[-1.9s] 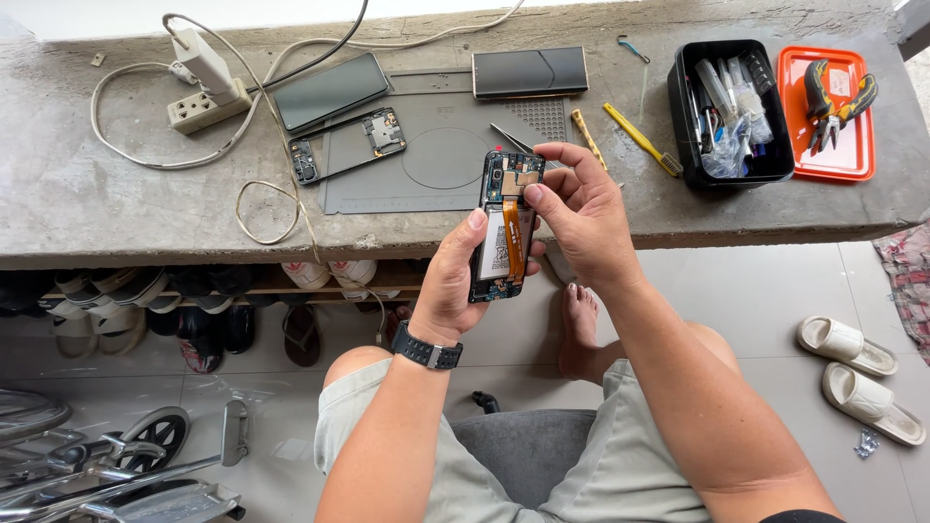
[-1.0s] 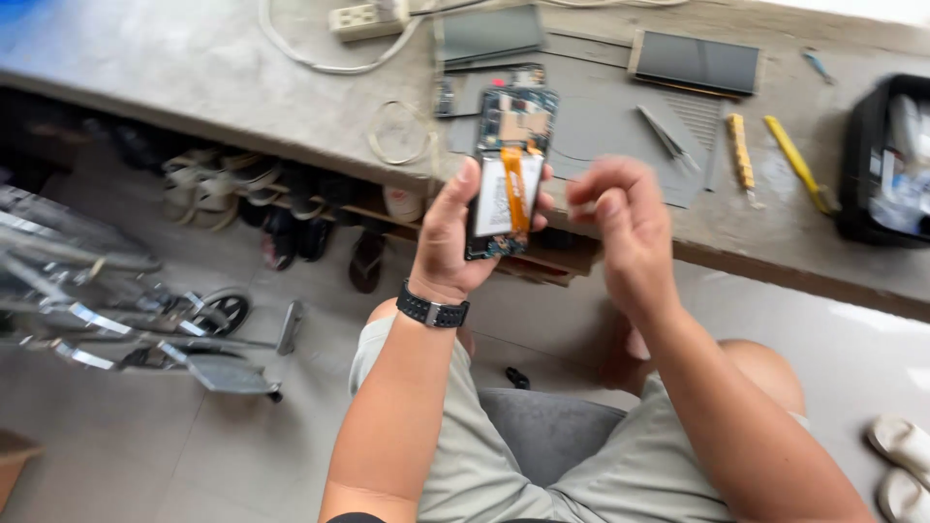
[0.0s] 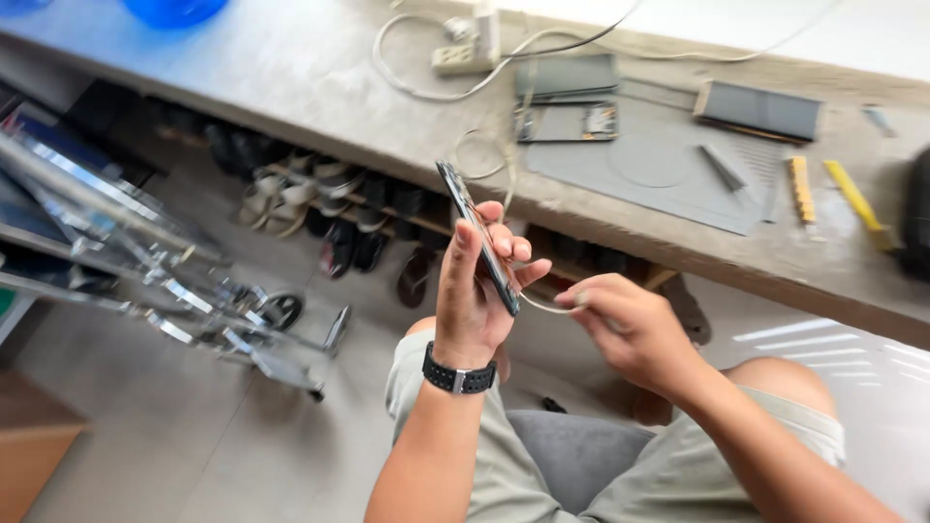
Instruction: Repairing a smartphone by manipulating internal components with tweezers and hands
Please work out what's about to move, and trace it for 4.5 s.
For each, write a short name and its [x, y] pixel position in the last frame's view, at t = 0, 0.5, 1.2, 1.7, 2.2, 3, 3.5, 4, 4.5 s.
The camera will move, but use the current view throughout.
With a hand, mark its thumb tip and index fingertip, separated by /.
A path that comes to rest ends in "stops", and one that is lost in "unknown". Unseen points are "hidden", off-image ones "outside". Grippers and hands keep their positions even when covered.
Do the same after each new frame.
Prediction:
opened black smartphone: [478, 237] [618, 192] [637, 209] [636, 203] [643, 200] [642, 183] [634, 123] [704, 147] [731, 154]
white charging cable: [509, 196] [567, 123] [597, 143] [594, 147] [584, 147] [591, 149] [564, 140] [600, 179] [595, 192]
left hand: [459, 225]/[500, 207] [610, 172]/[637, 170] [629, 177]/[649, 186] [645, 185]/[643, 180] [676, 198]/[640, 174] [681, 187]/[642, 168] [687, 125]/[633, 109] [763, 183]/[679, 97] [857, 375]/[810, 319]
right hand: [567, 313]/[566, 308] [696, 283]/[710, 255] [694, 272]/[696, 272] [690, 272]/[695, 275] [688, 276]/[695, 276] [689, 253]/[691, 255] [694, 206]/[711, 160] [727, 197]/[704, 174] [770, 185]/[742, 170]

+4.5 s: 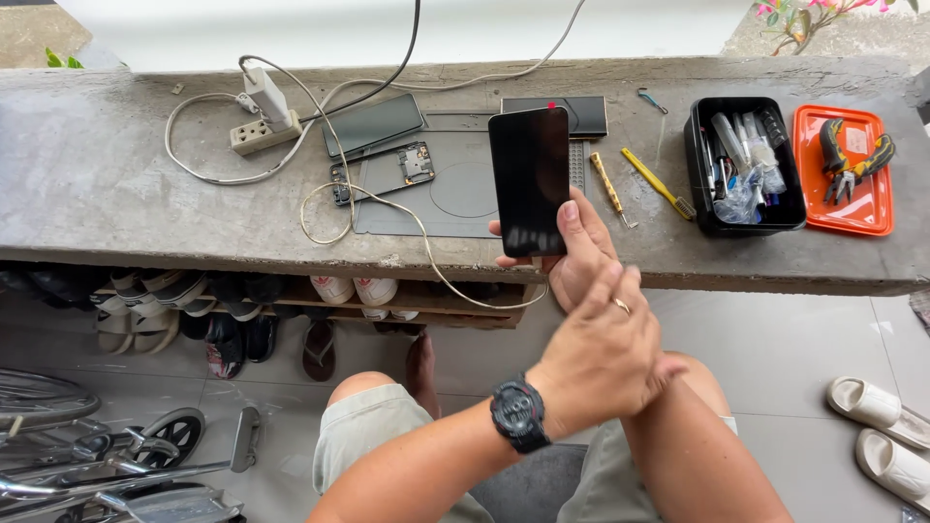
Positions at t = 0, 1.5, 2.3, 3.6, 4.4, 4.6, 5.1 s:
opened black smartphone: [529, 182] [488, 221] [465, 213] [457, 210] stops
white charging cable: [427, 244] [409, 212] [391, 204] [385, 202] stops
left hand: [687, 366]/[645, 315] [452, 205]/[474, 188] [422, 196]/[439, 182] [405, 196]/[426, 184] stops
right hand: [569, 204]/[546, 191] [531, 250]/[510, 232] [528, 240]/[507, 230] [511, 254]/[510, 247] stops

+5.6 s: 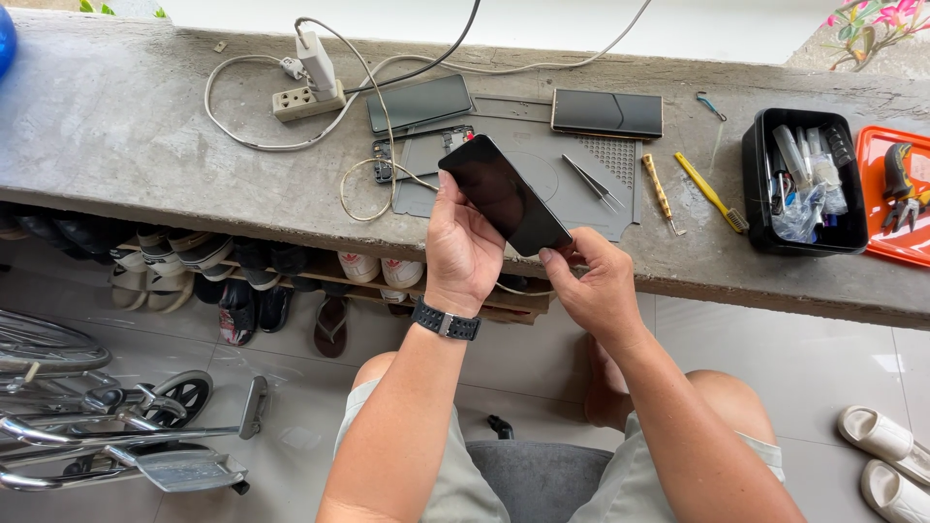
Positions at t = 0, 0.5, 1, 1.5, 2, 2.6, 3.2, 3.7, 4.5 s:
opened black smartphone: [504, 195] [504, 197] [514, 199] [543, 200] [521, 198] [499, 199] [507, 201] stops
white charging cable: [418, 180] [419, 180] [430, 181] [452, 195] [431, 185] [416, 175] [423, 179] stops
left hand: [439, 172]/[470, 161] [442, 170]/[473, 159] [451, 177]/[483, 170] [479, 172]/[515, 171] [459, 174]/[494, 170] [435, 176]/[472, 171] [445, 176]/[478, 172] stops
right hand: [548, 250]/[552, 250] [547, 250]/[549, 249] [556, 256]/[559, 254] [584, 255]/[584, 257] [565, 253]/[566, 258] [541, 254]/[543, 257] [549, 255]/[550, 257] stops

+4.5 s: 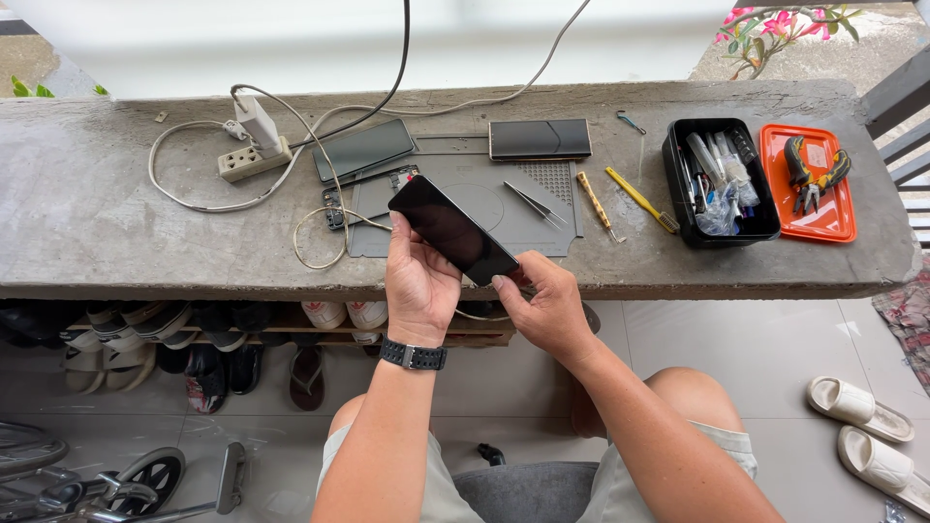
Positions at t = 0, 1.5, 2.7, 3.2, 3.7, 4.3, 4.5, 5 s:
metal tweezers: [533, 203] [533, 203] [533, 203] [533, 203] [533, 203] [563, 198] [562, 198] [609, 185]
gold precision screwdriver: [596, 203] [596, 203] [595, 205] [611, 196] [602, 190] [589, 181] [589, 181] [623, 176]
right hand: [501, 277]/[503, 278] [501, 276]/[501, 279] [604, 205]/[612, 198] [619, 206]/[624, 203] [577, 209]/[576, 203] [579, 207]/[580, 199] [567, 222]/[572, 211] [612, 207]/[610, 202]

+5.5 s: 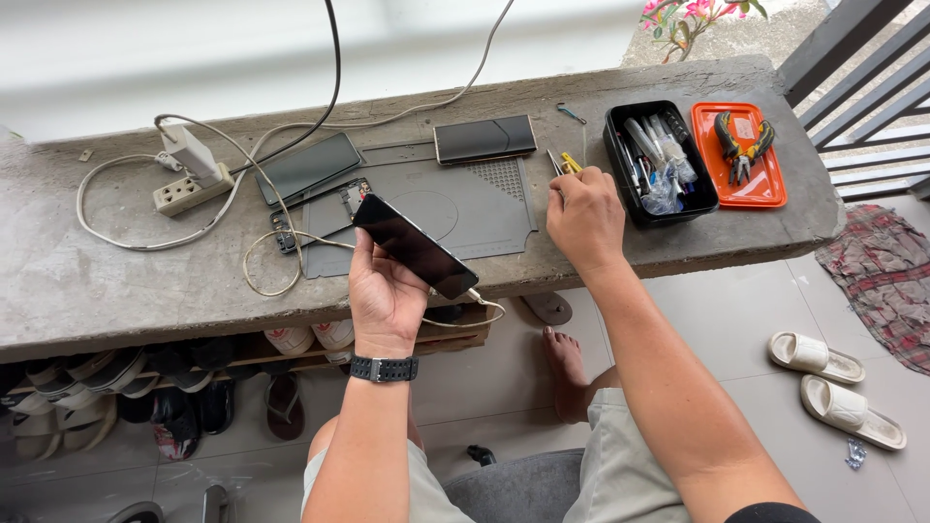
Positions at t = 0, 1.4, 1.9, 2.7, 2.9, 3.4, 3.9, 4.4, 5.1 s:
gold precision screwdriver: [568, 169] [583, 190] stops
left hand: [356, 228]/[378, 227] [357, 229]/[382, 222] [356, 227]/[383, 220] [357, 226]/[383, 218] [358, 226]/[385, 216] [358, 226]/[385, 216] [360, 225]/[387, 214] stops
right hand: [554, 195]/[554, 191] [466, 262]/[444, 265] [467, 260]/[444, 264] [469, 259]/[448, 262] stops

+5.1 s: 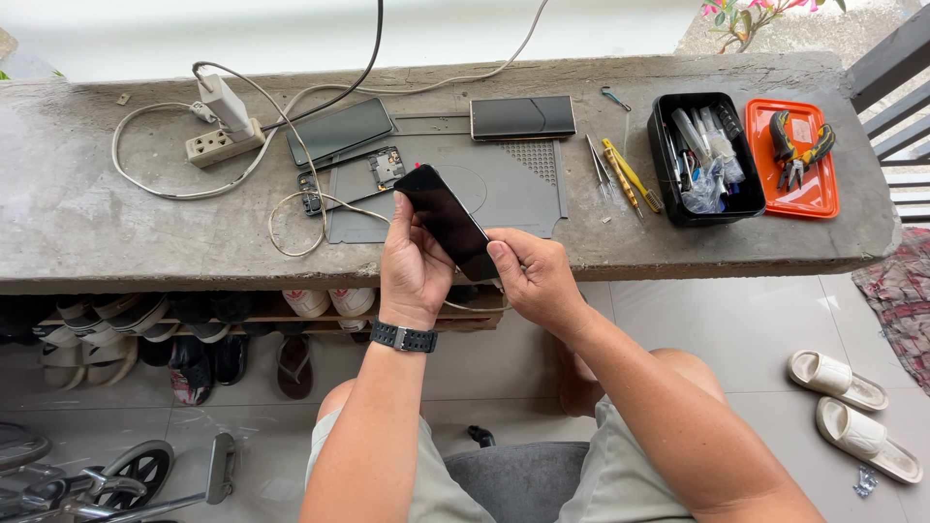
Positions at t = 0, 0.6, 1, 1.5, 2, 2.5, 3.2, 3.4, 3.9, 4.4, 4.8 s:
left hand: [392, 195]/[420, 190] [378, 199]/[408, 196] [376, 201]/[404, 197] [378, 199]/[405, 197] [379, 198]/[407, 196] [381, 199]/[409, 196] [383, 199]/[410, 196] [383, 199]/[410, 196] [392, 195]/[419, 191] [398, 195]/[430, 187] [411, 196]/[438, 195]
right hand: [498, 241]/[477, 241] [486, 243]/[467, 245] [482, 243]/[464, 243] [485, 244]/[464, 244] [485, 243]/[466, 244] [485, 244]/[465, 245] [485, 246]/[465, 245] [485, 245]/[465, 244] [488, 234]/[459, 236] [485, 236]/[456, 228] [493, 235]/[454, 227]

